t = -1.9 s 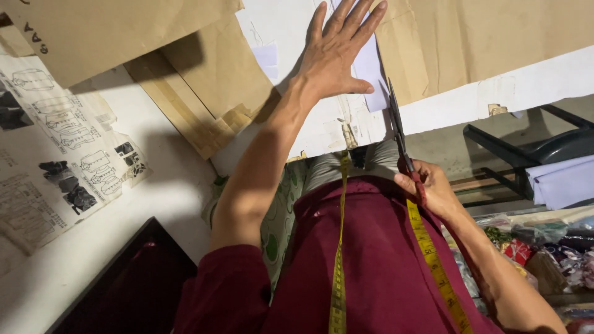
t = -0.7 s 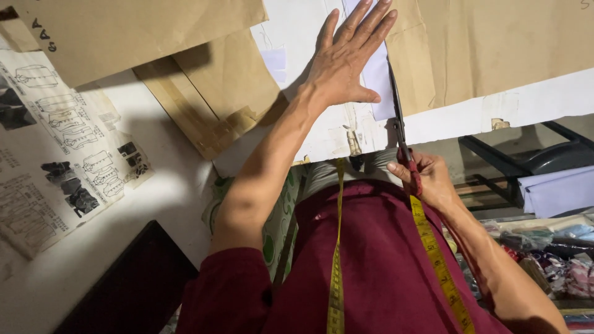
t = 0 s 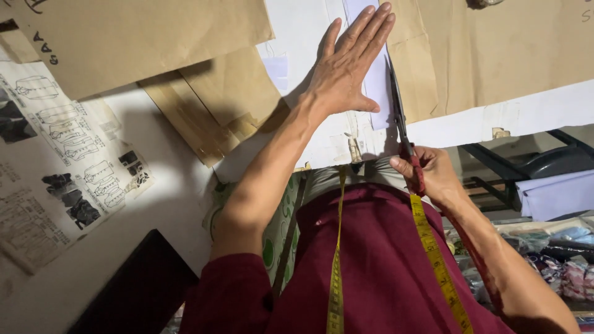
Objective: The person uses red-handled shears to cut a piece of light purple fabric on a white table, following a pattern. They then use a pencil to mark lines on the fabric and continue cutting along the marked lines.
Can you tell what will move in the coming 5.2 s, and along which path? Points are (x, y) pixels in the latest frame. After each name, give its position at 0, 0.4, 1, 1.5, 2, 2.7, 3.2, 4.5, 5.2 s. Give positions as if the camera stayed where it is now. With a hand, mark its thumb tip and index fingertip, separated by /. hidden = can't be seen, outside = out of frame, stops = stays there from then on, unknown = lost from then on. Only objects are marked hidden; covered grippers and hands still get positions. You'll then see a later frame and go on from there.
red-handled shears: (402, 125) (400, 115) (399, 109) (397, 100) (400, 97) (396, 71) (392, 51) (383, 15) (449, 44)
narrow light purple fabric strip: (379, 83) (379, 83) (379, 83) (379, 83) (379, 83) (379, 83) (379, 83) (379, 83) (314, 60)
left hand: (381, 113)/(390, 21) (381, 111)/(389, 18) (374, 89)/(381, 13) outside (376, 14)/outside (362, 7)/outside (361, 7)/outside (360, 8)/outside (279, 39)/(278, 5)
right hand: (390, 160)/(421, 173) (388, 149)/(418, 164) (386, 144)/(414, 159) (385, 134)/(417, 149) (392, 132)/(417, 147) (385, 110)/(420, 122) (380, 92)/(414, 104) (366, 53)/(397, 74) (433, 100)/(459, 110)

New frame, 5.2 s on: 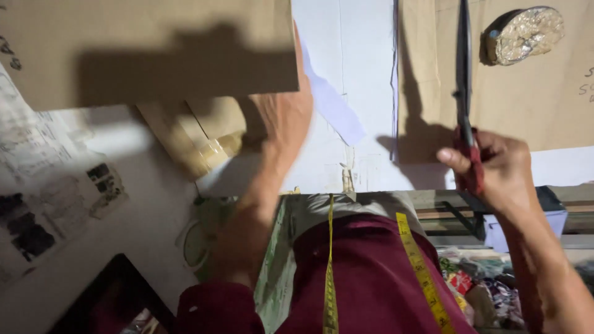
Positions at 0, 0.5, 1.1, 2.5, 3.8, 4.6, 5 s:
red-handled shears: (463, 102) (447, 159) (456, 191) (456, 242) (423, 209) (411, 158) (412, 141)
narrow light purple fabric strip: (327, 97) (263, 47) stops
brown paper school uniform pattern: (506, 83) (506, 83) (506, 83) (562, 98) (553, 107) stops
left hand: (290, 65)/(295, 31) (412, 145)/(403, 143) (377, 73)/(379, 57) (539, 139)/(557, 115) (419, 74)/(404, 67) (404, 79)/(391, 64) (400, 76)/(390, 66)
right hand: (440, 154)/(464, 168) (436, 195)/(463, 208) (445, 229)/(479, 243) (454, 264)/(479, 268) (415, 246)/(441, 252) (400, 200)/(420, 207) (396, 180)/(427, 190)

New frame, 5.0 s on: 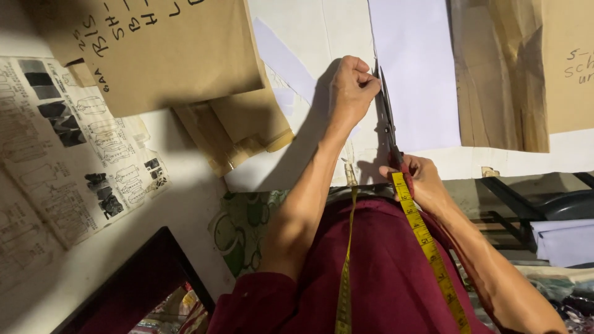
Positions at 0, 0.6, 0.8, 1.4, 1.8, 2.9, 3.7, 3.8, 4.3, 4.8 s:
red-handled shears: (391, 135) (388, 127) (389, 127) (380, 179) (413, 214) (383, 185) (340, 147) (341, 145) (339, 137) (333, 133)
left hand: (376, 80)/(367, 73) (374, 81)/(363, 74) (374, 81)/(363, 74) (310, 81)/(305, 70) unknown
right hand: (379, 169)/(408, 177) (375, 162)/(404, 174) (377, 162)/(405, 175) (379, 218)/(409, 221) (405, 251)/(428, 262) (363, 212)/(374, 240) (320, 157)/(305, 178) (320, 153)/(306, 175) (317, 143)/(304, 162) (311, 139)/(300, 160)

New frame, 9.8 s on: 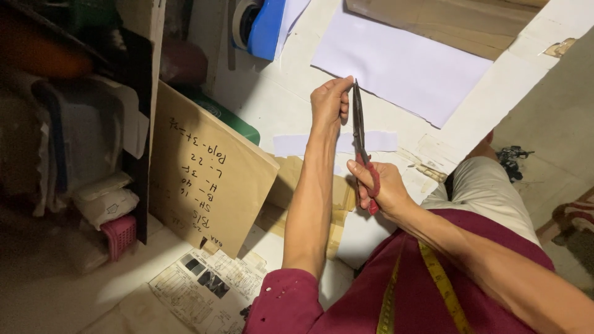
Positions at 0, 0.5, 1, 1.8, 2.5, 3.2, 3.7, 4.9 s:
red-handled shears: (359, 145) (360, 146) (378, 164) (377, 158) (377, 155) (374, 154) (372, 156) (395, 152)
left hand: (352, 79)/(350, 86) (352, 80)/(350, 86) (354, 80)/(356, 89) (368, 86)/(365, 92) (368, 85)/(366, 92) (368, 87)/(366, 93) (367, 87)/(366, 94) (366, 92)/(365, 92)
right hand: (348, 161)/(362, 189) (346, 163)/(363, 191) (368, 181)/(382, 205) (368, 174)/(380, 198) (365, 172)/(378, 196) (359, 172)/(374, 197) (355, 173)/(371, 200) (389, 172)/(408, 198)

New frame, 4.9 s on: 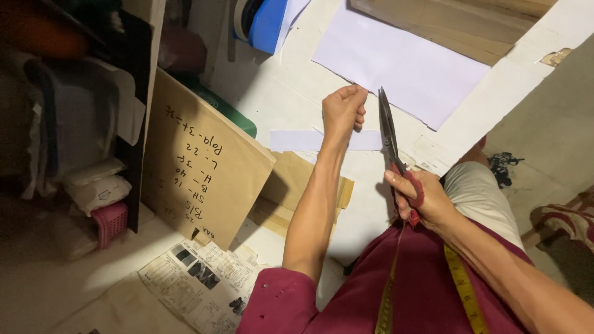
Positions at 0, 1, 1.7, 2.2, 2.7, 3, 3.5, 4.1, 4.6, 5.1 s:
red-handled shears: (392, 154) (396, 157) (434, 147) outside outside outside outside outside outside outside
left hand: (366, 93)/(365, 93) (356, 83)/(359, 87) (366, 86)/(368, 92) (357, 90)/(355, 94) (405, 31)/(385, 31) outside outside outside outside outside
right hand: (385, 174)/(402, 200) (387, 174)/(405, 196) (436, 169)/(457, 183) outside outside outside outside outside outside outside

